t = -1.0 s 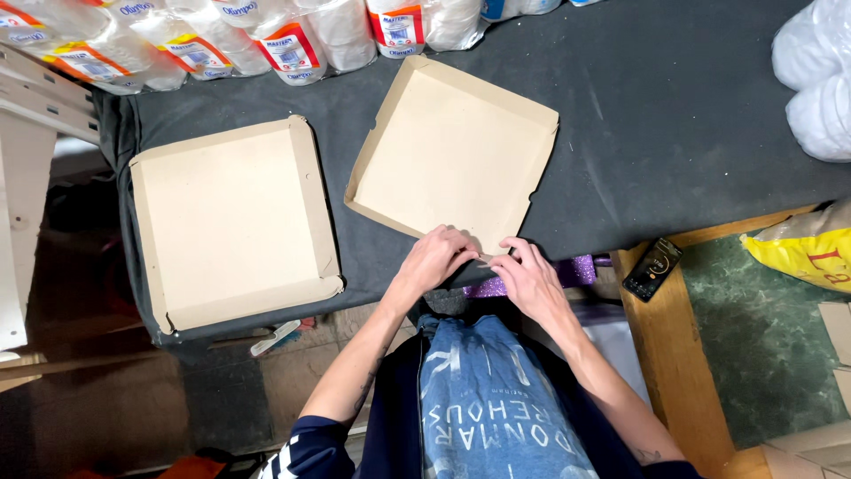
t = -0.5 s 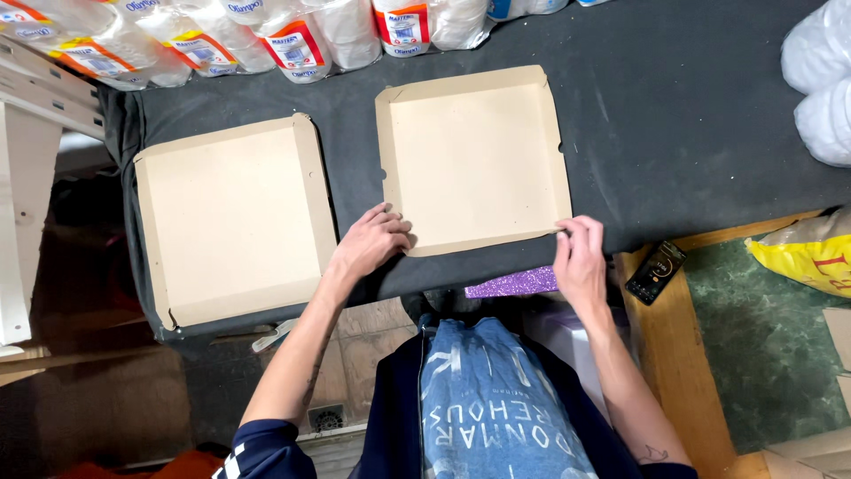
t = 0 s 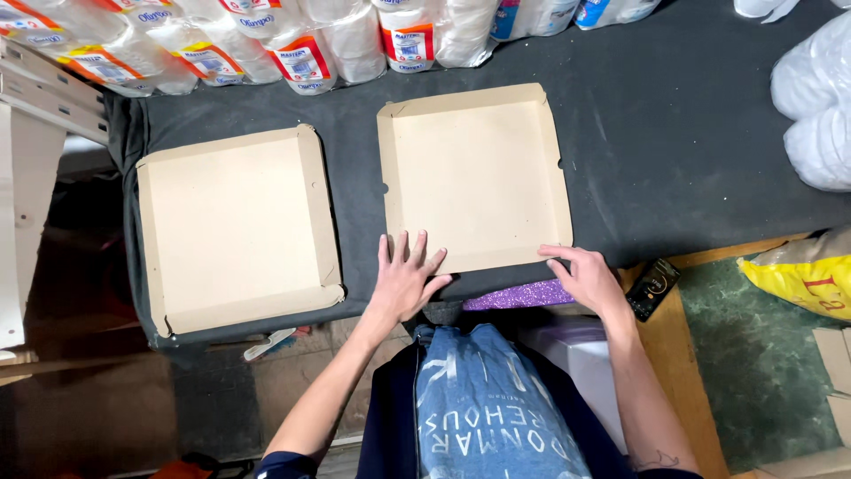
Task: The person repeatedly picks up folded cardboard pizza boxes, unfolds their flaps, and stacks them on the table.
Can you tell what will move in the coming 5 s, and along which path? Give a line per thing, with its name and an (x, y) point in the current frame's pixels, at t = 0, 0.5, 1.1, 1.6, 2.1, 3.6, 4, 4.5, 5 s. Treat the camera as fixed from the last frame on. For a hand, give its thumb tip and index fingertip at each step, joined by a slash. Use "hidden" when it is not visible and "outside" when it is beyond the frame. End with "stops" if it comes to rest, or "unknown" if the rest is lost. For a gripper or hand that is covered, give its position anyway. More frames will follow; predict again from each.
brown cardboard pizza box tray: (475, 180) (472, 183) (410, 161) (249, 201) (226, 226) (237, 230) stops
left hand: (452, 281)/(445, 253) (382, 196)/(390, 189) (317, 245)/(274, 208) (170, 294)/(151, 287) (142, 298)/(110, 289) (213, 262)/(189, 245) stops
right hand: (553, 266)/(539, 254) (562, 181)/(547, 175) (499, 144)/(521, 159) (327, 179)/(340, 171) (288, 243)/(309, 191) (321, 289)/(327, 226) (325, 303)/(322, 248) (273, 278)/(268, 232) (321, 269)/(315, 242)

